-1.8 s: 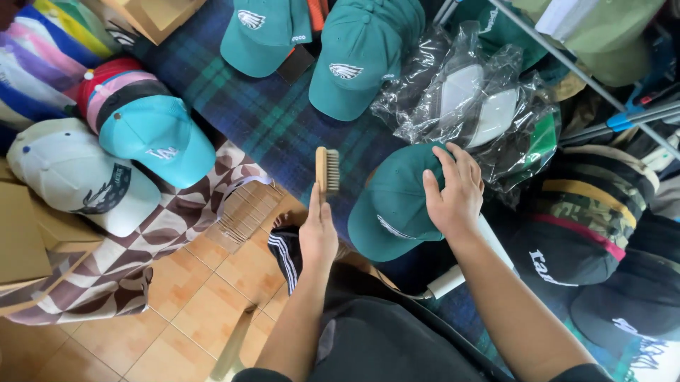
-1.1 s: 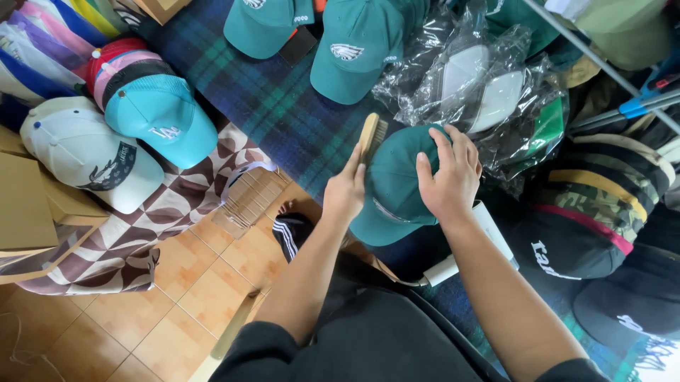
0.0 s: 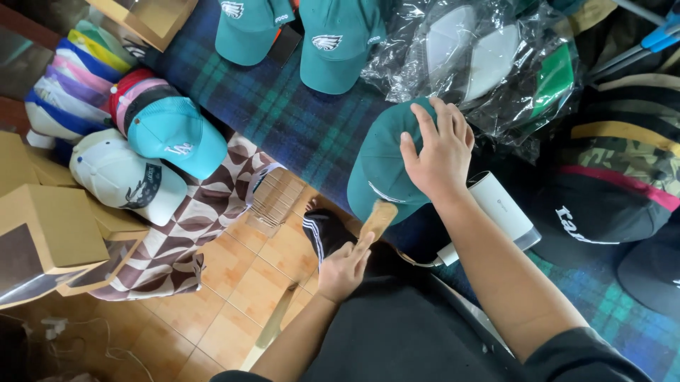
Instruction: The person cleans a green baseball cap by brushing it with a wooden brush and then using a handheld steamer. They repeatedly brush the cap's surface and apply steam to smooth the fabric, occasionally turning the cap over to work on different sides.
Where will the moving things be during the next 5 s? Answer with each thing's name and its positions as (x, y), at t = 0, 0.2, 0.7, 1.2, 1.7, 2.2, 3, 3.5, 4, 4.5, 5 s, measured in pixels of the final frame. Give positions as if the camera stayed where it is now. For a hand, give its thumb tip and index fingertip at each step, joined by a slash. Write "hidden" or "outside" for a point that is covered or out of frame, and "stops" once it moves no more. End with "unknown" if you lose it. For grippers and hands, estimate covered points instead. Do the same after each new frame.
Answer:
green baseball cap: (389, 161) (393, 162) (413, 162) (427, 173) (411, 173) (408, 182) (407, 183) (418, 173) (411, 171) (417, 172) (415, 167)
wooden brush: (376, 225) (421, 218) (488, 233) (467, 229) (354, 230) (366, 223) (350, 241) (393, 198) (454, 198) (356, 203) (364, 233)
left hand: (367, 255)/(372, 237) (409, 233)/(420, 216) (453, 250)/(460, 233) (460, 165)/(472, 163) (440, 158)/(460, 144) (439, 159)/(459, 146) (438, 161)/(460, 147) (436, 131)/(460, 125) (417, 97)/(458, 89) (432, 123)/(464, 110) (428, 123)/(461, 118)
right hand: (406, 134)/(415, 107) (413, 135)/(418, 112) (467, 276)/(470, 251) (461, 238)/(448, 229) (335, 247)/(360, 244) (345, 241)/(368, 235) (329, 257)/(353, 251) (364, 218)/(394, 209) (427, 213)/(453, 203) (341, 223)/(348, 203) (346, 252)/(352, 240)

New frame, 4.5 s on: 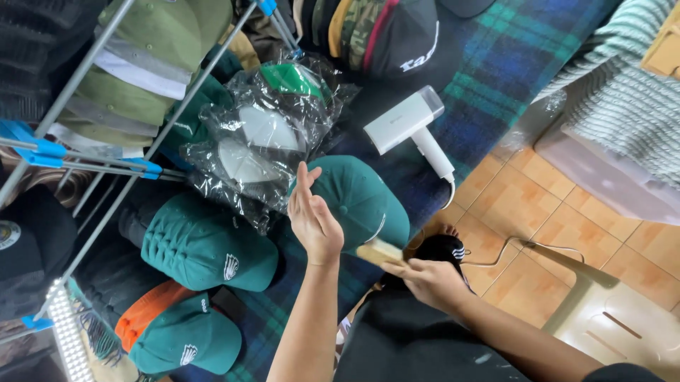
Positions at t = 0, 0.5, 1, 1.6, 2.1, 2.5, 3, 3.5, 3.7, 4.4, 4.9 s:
wooden brush: (385, 256) (415, 248) (398, 201) (361, 183) (304, 173) (255, 211) (262, 201) (336, 142) (350, 148) (380, 176) (356, 279)
left hand: (313, 199)/(305, 166) (313, 201)/(312, 166) (317, 201)/(317, 169) (306, 209)/(303, 170) (294, 235)/(290, 211) (296, 252)/(291, 221) (309, 261)/(306, 232) (303, 246)/(305, 228) (306, 243)/(305, 229) (343, 253)/(356, 248) (356, 250)/(376, 240)
right hand: (405, 272)/(384, 264) (436, 267)/(424, 260) (400, 226)/(405, 200) (397, 193)/(383, 170) (360, 165)/(343, 152) (331, 179)/(322, 182) (288, 184)/(287, 192) (376, 139)/(363, 134) (393, 157)/(380, 146) (406, 195)/(401, 175) (395, 275)/(381, 272)

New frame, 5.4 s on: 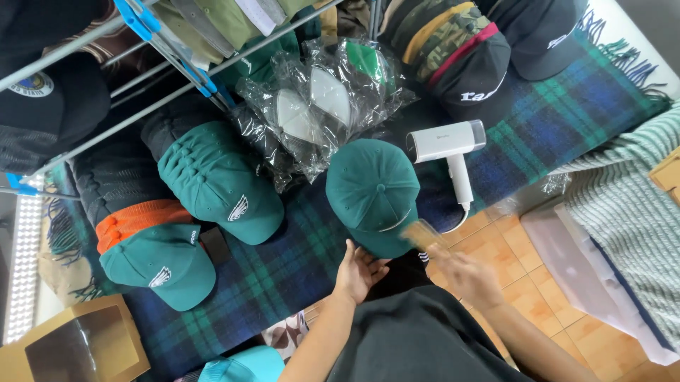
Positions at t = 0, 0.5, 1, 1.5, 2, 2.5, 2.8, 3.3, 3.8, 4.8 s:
wooden brush: (427, 240) (515, 169) (506, 159) stops
white handheld steamer: (448, 145) (448, 145) (448, 145) (449, 129) (446, 155) (447, 155) (443, 137) (403, 114) (370, 114) (287, 168)
left hand: (348, 237)/(370, 248) (367, 237)/(371, 233) (369, 236)/(370, 237) (386, 222)/(340, 222) (398, 218)/(334, 212) (396, 220)/(332, 213) (395, 223)/(332, 213) (391, 225)/(337, 216) (390, 228)/(343, 221) (383, 241)/(349, 231)
right hand: (438, 262)/(435, 263) (517, 183)/(515, 180) (469, 167)/(470, 168) (465, 168)/(466, 150) (460, 190)/(460, 168) (460, 190)/(456, 171) (474, 177)/(468, 142) (444, 148)/(434, 107) (419, 133)/(393, 100) (295, 165)/(284, 149)

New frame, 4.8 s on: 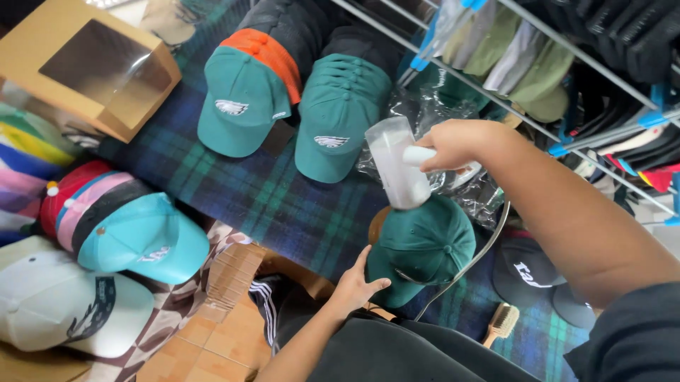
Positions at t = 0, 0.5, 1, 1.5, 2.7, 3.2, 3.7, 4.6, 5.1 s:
green baseball cap: (422, 249) (426, 258) (422, 250) (418, 249) (360, 234) (371, 233) (397, 230) (419, 250) (407, 245)
white handheld steamer: (399, 163) (359, 215) (383, 177) (475, 164) (482, 285) (488, 274) (450, 293) (362, 258) (356, 269)
left hand: (391, 280)/(369, 246) (385, 283)/(370, 258) (380, 281)/(367, 261) (377, 274)/(369, 262) (368, 255)/(361, 250) (387, 265)/(370, 251) (384, 278)/(370, 258) (381, 274)/(373, 278) (375, 288)/(369, 289)
right hand: (420, 170)/(417, 152) (379, 206)/(381, 202) (402, 175)/(404, 167) (511, 187)/(503, 173) (484, 322)/(487, 302) (495, 333)/(510, 295) (445, 351)/(460, 315) (440, 218)/(436, 202) (418, 221)/(411, 203)

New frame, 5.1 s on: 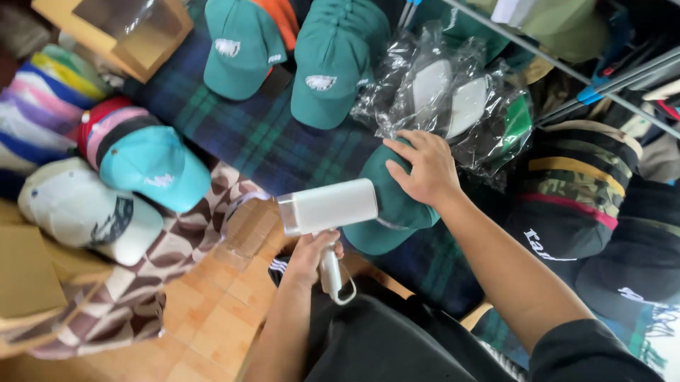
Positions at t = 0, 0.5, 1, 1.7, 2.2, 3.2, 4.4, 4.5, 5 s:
green baseball cap: (395, 199) (387, 194) (381, 196) (380, 194) (390, 191) (382, 195) (405, 202) (402, 211) (409, 248)
white handheld steamer: (328, 210) (345, 248) (395, 273) (344, 268) (421, 285) (461, 225) (476, 228) stops
left hand: (340, 228)/(338, 230) (366, 260)/(365, 264) (424, 284)/(408, 271) (367, 273)/(363, 274) (431, 308)/(414, 276) (462, 240)/(439, 238) (368, 179)/(376, 139) (363, 189)/(375, 146) (372, 231)/(377, 223)
right hand: (388, 161)/(384, 143) (388, 158)/(385, 140) (392, 158)/(386, 141) (388, 159)/(387, 140) (450, 180)/(440, 162) (468, 260)/(474, 248) (453, 221)/(470, 197) (449, 228)/(463, 205) (485, 257)/(475, 250)

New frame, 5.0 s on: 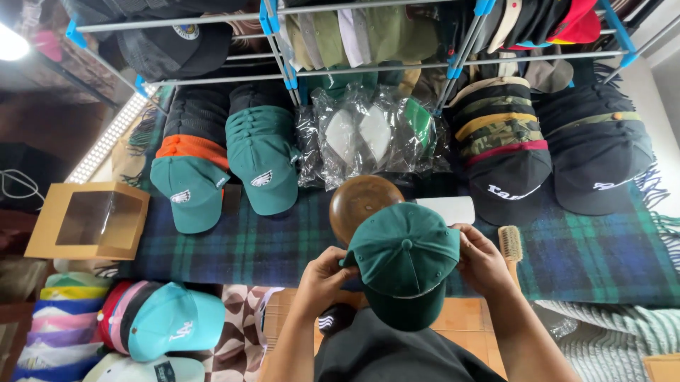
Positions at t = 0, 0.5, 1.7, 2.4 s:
green baseball cap: (405, 262) (397, 268) (382, 258) (376, 253)
left hand: (358, 271)/(358, 262) (354, 267)/(353, 260) (345, 263)/(348, 270) (324, 273)/(339, 266)
right hand: (460, 234)/(451, 233) (445, 224)/(437, 224) (420, 245)/(406, 251) (397, 244)/(380, 249)

